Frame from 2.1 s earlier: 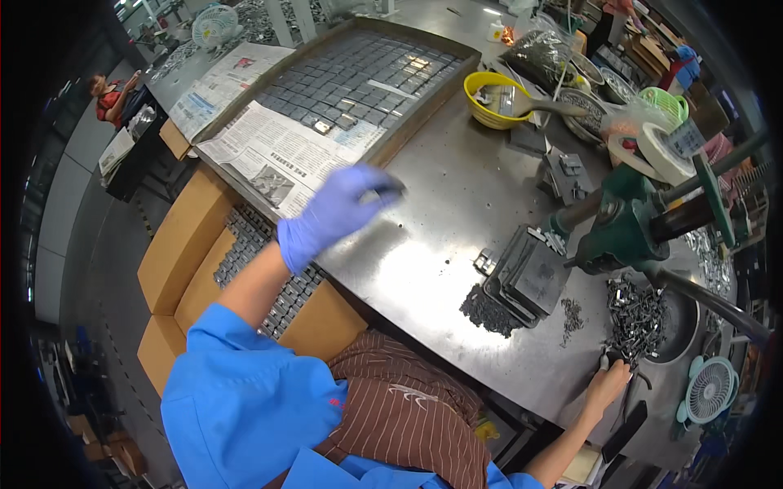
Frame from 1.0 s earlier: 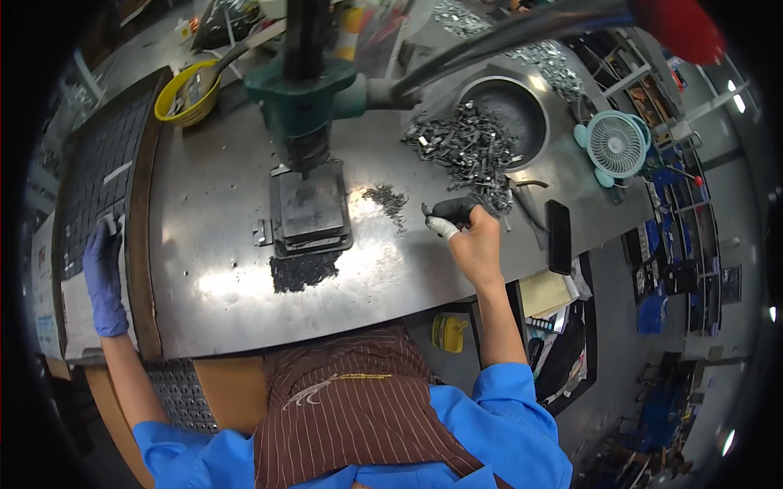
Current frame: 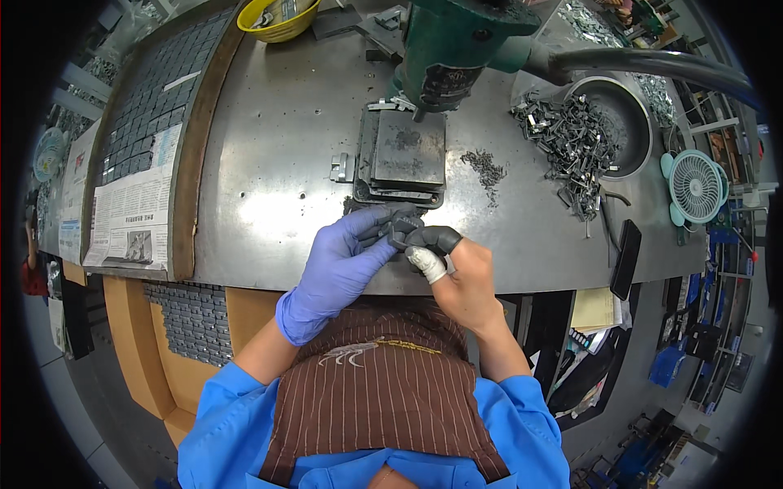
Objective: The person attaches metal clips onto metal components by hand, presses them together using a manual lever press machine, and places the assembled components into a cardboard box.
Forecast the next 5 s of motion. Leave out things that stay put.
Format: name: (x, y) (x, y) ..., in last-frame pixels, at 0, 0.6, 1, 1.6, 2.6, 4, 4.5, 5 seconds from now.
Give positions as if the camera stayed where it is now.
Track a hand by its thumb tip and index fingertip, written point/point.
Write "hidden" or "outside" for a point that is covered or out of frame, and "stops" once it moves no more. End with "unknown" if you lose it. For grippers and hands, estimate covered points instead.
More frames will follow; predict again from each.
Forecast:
press lever with red knob: (667, 65) (667, 65) (667, 65) (667, 65) (667, 65) (667, 65) (667, 65) (650, 138)
square metal component: (401, 230) (400, 224) (370, 212) (404, 157) (405, 152) (409, 156) (410, 139) (414, 133)
left hand: (398, 238)/(404, 205) (399, 238)/(397, 206) (379, 226)/(381, 196) (406, 174)/(410, 142) (410, 173)/(405, 142) (410, 173)/(411, 140) (414, 155)/(409, 125) (422, 149)/(413, 121)
right hand: (411, 255)/(413, 241) (403, 242)/(422, 223) (504, 219)/(508, 212) (518, 222)/(520, 221) (507, 199)/(505, 201) (431, 157)/(456, 161) (504, 127)/(503, 110) unknown

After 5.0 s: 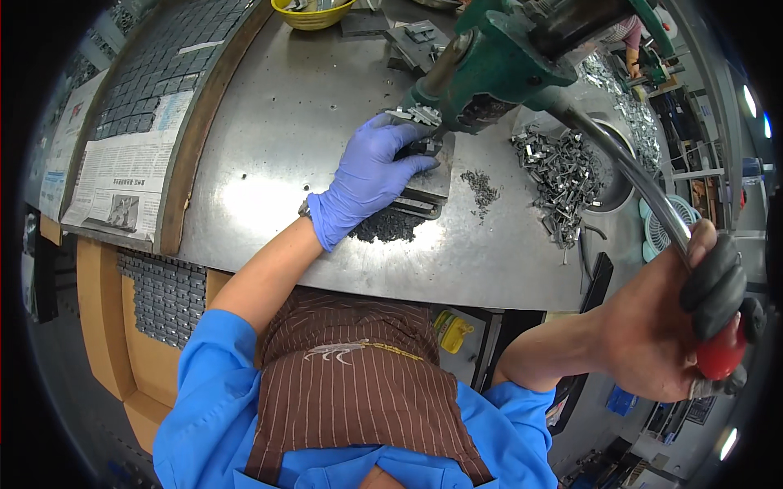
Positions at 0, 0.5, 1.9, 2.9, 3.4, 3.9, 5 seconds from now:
press lever with red knob: (642, 183) (662, 173) (683, 132) (683, 132) (683, 132) (683, 132) (662, 177)
square metal component: (425, 145) (420, 145) (369, 165) hidden hidden hidden hidden
square metal component: hidden hidden hidden (412, 166) (410, 165) (415, 148) (389, 142)
left hand: (430, 162)/(425, 134) (423, 159)/(421, 129) (366, 185)/(368, 162) (414, 176)/(410, 153) (415, 174)/(416, 153) (423, 160)/(421, 133) (395, 154)/(396, 124)
right hand: (723, 367)/(704, 346) (751, 335)/(735, 321) (486, 226)/(493, 230) (436, 182)/(443, 164) (450, 192)/(447, 179) (508, 177)/(521, 155) (747, 346)/(757, 288)

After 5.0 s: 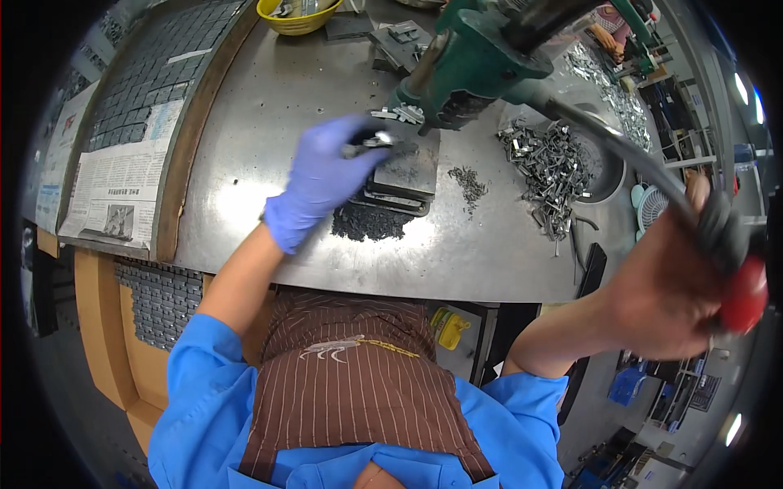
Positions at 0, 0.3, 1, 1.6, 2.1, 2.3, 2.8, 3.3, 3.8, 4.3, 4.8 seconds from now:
press lever with red knob: (648, 165) (664, 117) stops
square metal component: (377, 142) (306, 177) (304, 169) (315, 165) stops
square metal component: hidden hidden hidden (138, 127) (134, 123) (120, 125) (142, 120) (290, 159) (399, 226) (403, 230) (405, 218)
small metal clip: hidden hidden hidden hidden hidden hidden hidden (469, 220) (405, 237) (406, 238) hidden
left hand: (383, 154)/(383, 124) (308, 188)/(316, 160) (308, 184)/(312, 138) (140, 134)/(137, 125) (141, 128)/(138, 123) (118, 125)/(122, 122) (137, 116)/(145, 108) (290, 162)/(292, 136) (397, 230)/(398, 196) (399, 237)/(401, 205) (405, 235)/(401, 199)
right hand: (742, 329)/(748, 271) (638, 213)/(629, 172) (539, 224)/(540, 223) (529, 242)/(535, 241) (625, 328)/(634, 322) (531, 266)/(533, 266) (519, 269)/(516, 264) (477, 221)/(483, 205) (410, 245)/(413, 232) (413, 250)/(417, 237) (421, 231)/(432, 217)

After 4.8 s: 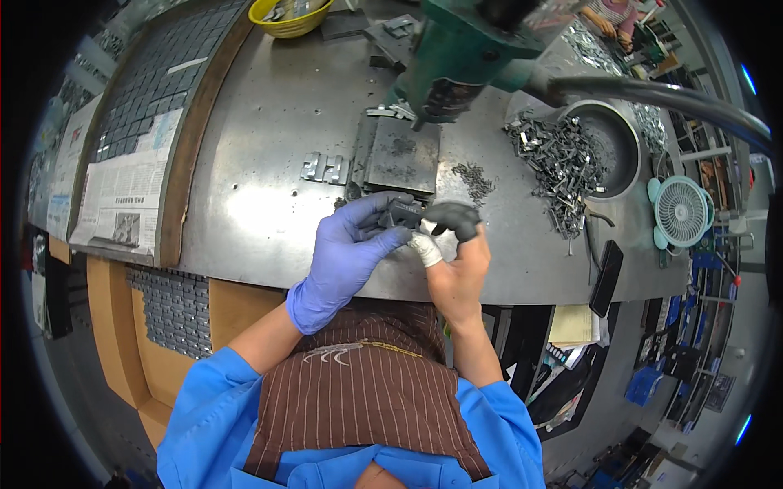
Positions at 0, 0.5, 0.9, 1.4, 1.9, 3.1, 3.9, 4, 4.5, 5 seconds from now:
press lever with red knob: (679, 100) (679, 100) (679, 100) (679, 100) (679, 100) (679, 100) (571, 191) (598, 192) (682, 96) (682, 96)
square metal component: (403, 218) (395, 221) (368, 219) (344, 211) (394, 165) (405, 153) (403, 141) (413, 143) (406, 158) (343, 161)
left hand: (403, 235)/(399, 197) (394, 229)/(395, 202) (373, 229)/(368, 203) (349, 227)/(350, 199) (402, 183)/(392, 156) (406, 171)/(400, 144) (411, 157)/(401, 131) (414, 157)/(410, 126) (402, 167)/(415, 140) (348, 178)/(349, 160)
right hand: (420, 230)/(430, 216) (394, 233)/(413, 220) (492, 228)/(494, 220) (488, 218)/(475, 204) (474, 189)/(474, 182) (444, 159)/(448, 140) (651, 391)/(606, 379) (657, 403)/(607, 388) (491, 218)/(495, 209) (491, 225)/(499, 230)

